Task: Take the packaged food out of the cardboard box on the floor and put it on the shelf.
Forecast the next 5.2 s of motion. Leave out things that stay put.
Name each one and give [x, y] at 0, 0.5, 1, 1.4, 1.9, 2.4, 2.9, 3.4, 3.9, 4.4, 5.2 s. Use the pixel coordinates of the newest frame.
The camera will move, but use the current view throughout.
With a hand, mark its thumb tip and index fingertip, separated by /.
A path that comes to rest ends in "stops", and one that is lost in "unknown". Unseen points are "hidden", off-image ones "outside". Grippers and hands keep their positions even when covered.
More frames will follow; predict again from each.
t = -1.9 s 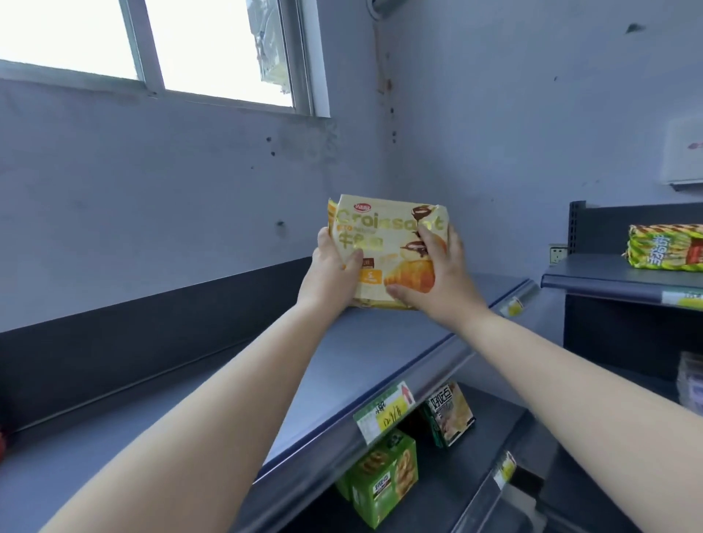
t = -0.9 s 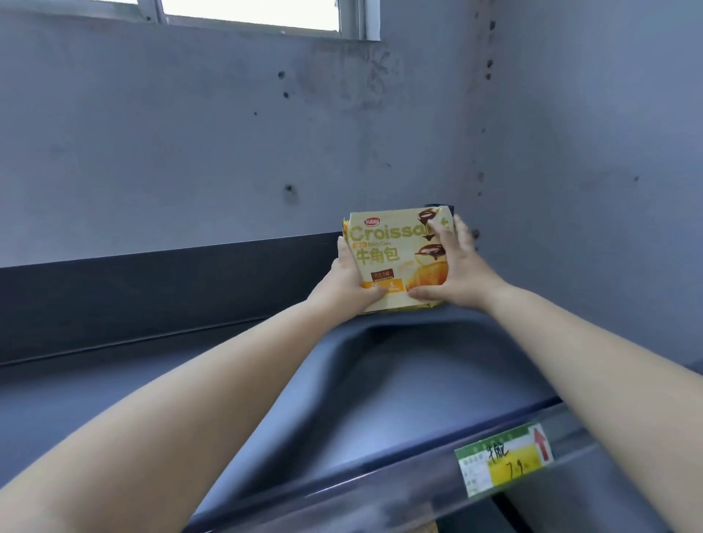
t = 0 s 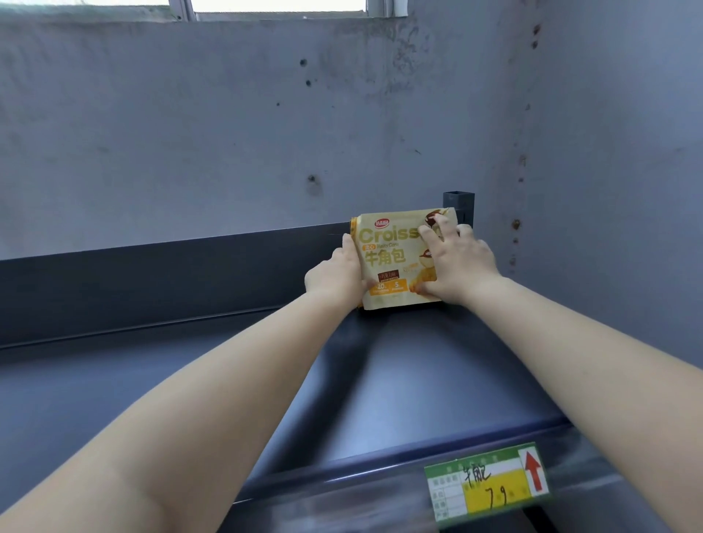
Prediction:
left hand: [374, 276]/[344, 230] [330, 258]/[324, 239] outside unknown
right hand: [411, 284]/[422, 222] [371, 259]/[372, 232] outside unknown

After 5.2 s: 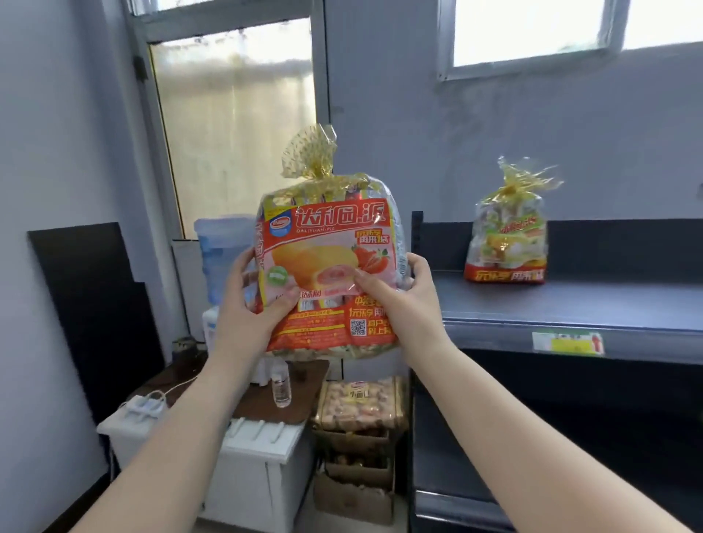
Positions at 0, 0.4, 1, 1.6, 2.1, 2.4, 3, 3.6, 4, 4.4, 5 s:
red-pink-label pie bag with gold tie: [330, 269] [545, 232] [625, 205] [591, 226] [548, 246] [534, 246] stops
left hand: [298, 285]/[257, 244] [512, 257]/[466, 211] [659, 224]/[588, 196] [554, 220]/[535, 216] [557, 247]/[493, 206] [531, 254]/[487, 218] [469, 268]/[464, 263] outside outside outside outside
right hand: [353, 273]/[385, 256] [569, 233]/[598, 224] [608, 291]/[677, 211] [628, 252]/[643, 217] [549, 259]/[598, 217] [538, 262]/[576, 214] [543, 251]/[552, 231] outside outside outside outside

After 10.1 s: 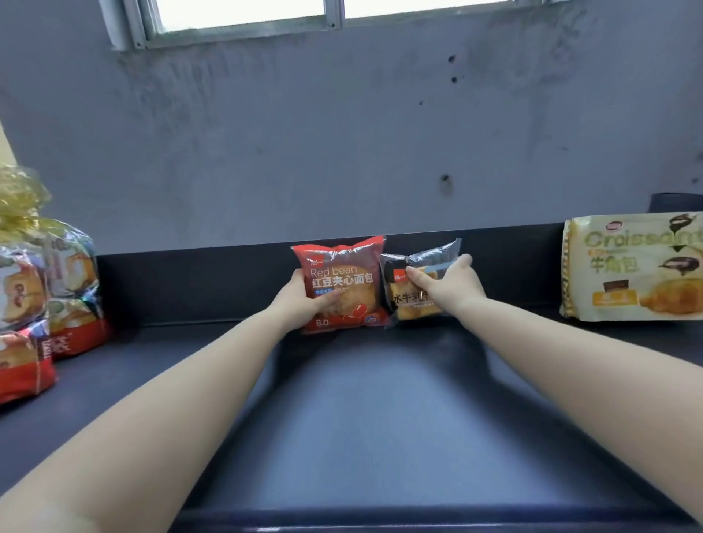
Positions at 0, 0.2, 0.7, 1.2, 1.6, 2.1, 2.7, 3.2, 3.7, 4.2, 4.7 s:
clear packet of milk toast: [420, 284] [415, 289] [419, 289] [418, 312] hidden hidden hidden hidden hidden hidden hidden
left hand: [342, 289]/[317, 271] [331, 290]/[316, 279] [331, 291]/[297, 276] [221, 266]/[200, 255] outside unknown
right hand: [408, 265]/[449, 265] [407, 267]/[446, 271] [404, 263]/[453, 261] [328, 249]/[332, 238] outside unknown

